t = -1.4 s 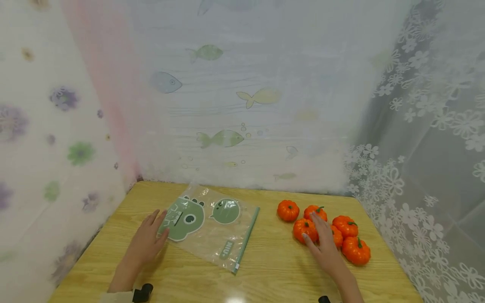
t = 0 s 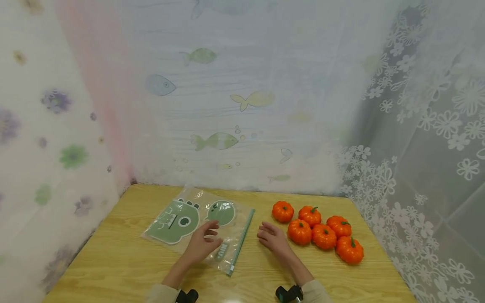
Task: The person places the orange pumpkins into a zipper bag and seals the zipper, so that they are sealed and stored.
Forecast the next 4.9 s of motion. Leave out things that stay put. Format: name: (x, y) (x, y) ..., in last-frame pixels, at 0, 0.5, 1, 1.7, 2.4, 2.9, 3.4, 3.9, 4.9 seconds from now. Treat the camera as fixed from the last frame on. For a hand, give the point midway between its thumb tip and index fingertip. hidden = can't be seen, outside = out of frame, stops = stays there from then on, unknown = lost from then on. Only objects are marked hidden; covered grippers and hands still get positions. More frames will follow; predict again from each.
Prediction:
clear zipper bag with green cartoon print: (201, 229) (201, 229) (199, 229) (198, 229) (198, 230) (201, 231) (202, 232) (206, 233) (215, 232)
left hand: (219, 229) (236, 239) (237, 243) (235, 241) (234, 234) (236, 229) (234, 221) (229, 218) (211, 211)
right hand: (260, 227) (255, 218) (252, 216) (241, 221) (238, 223) (238, 222) (236, 220) (242, 218) (254, 212)

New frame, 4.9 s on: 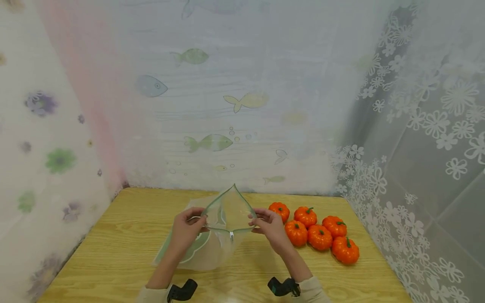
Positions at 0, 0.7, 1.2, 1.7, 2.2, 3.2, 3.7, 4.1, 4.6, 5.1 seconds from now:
clear zipper bag with green cartoon print: (209, 236) (214, 228) (214, 227) (211, 231) (202, 231) (197, 231) (197, 230) (197, 230) (196, 231) (196, 237)
small orange pumpkin: (296, 234) (296, 234) (296, 234) (296, 234) (296, 234) (296, 234) (296, 234) (295, 231) (283, 231) (282, 232)
left hand: (205, 214) (194, 212) (192, 214) (195, 215) (197, 212) (194, 210) (195, 210) (195, 210) (195, 210) (201, 214)
right hand: (249, 214) (254, 215) (255, 215) (250, 217) (247, 220) (284, 232) (300, 232) (301, 233) (290, 232) (285, 231)

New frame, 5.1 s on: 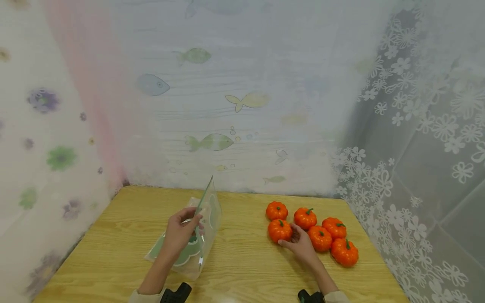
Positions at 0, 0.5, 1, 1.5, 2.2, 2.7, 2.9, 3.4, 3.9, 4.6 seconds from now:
small orange pumpkin: (280, 231) (278, 236) (276, 236) (266, 245) (247, 241) (244, 232) (242, 228) (235, 217) stops
left hand: (200, 212) (199, 211) (201, 213) (201, 213) (204, 213) (211, 215) stops
right hand: (282, 230) (279, 234) (278, 235) (268, 243) (250, 240) (247, 231) (245, 228) (239, 217) (237, 216) (235, 219)

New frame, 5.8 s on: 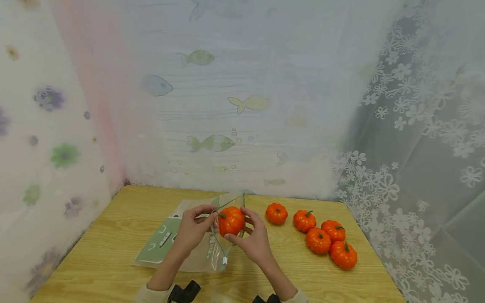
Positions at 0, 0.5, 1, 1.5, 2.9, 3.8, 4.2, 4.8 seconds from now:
clear zipper bag with green cartoon print: (198, 235) (199, 235) (201, 235) (205, 235) (210, 218) (211, 213) stops
small orange pumpkin: (231, 221) (231, 221) (221, 228) (199, 241) (200, 228) (197, 232) (197, 233) (197, 236)
left hand: (217, 212) (218, 212) (217, 208) (214, 207) (208, 189) (206, 181) stops
right hand: (231, 220) (229, 218) (227, 217) (244, 215) (279, 221) (278, 214) stops

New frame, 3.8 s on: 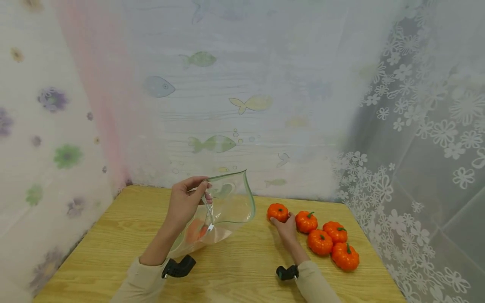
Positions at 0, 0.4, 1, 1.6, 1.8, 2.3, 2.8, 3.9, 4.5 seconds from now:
small orange pumpkin: (277, 214) (276, 214) (277, 215) (273, 214) (271, 214) (268, 214) (264, 216) stops
right hand: (280, 214) (278, 214) (279, 215) (274, 215) (273, 215) (269, 215) (267, 217) stops

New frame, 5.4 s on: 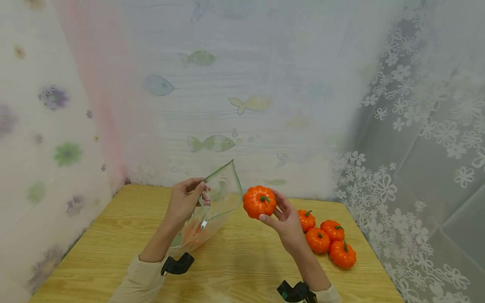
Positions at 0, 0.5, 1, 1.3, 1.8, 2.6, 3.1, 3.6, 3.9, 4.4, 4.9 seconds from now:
clear zipper bag with green cartoon print: (207, 208) (210, 213) (210, 213) (210, 214) (211, 216) (212, 217) (212, 218) (212, 216) stops
small orange pumpkin: (195, 234) (199, 240) (199, 241) (198, 241) (198, 242) (200, 243) (200, 242) (198, 241) hidden hidden hidden
small orange pumpkin: (259, 202) (259, 195) (245, 189) (236, 191) (233, 194) (234, 199) (229, 205) (217, 227) (201, 241) stops
left hand: (204, 181) (207, 186) (208, 187) (208, 187) (208, 187) (211, 188) (211, 186) (207, 184) (206, 184) (203, 185) (202, 186)
right hand: (262, 202) (262, 194) (249, 187) (240, 189) (235, 192) (236, 196) (236, 197) (242, 195) (255, 199) (270, 229) (294, 242)

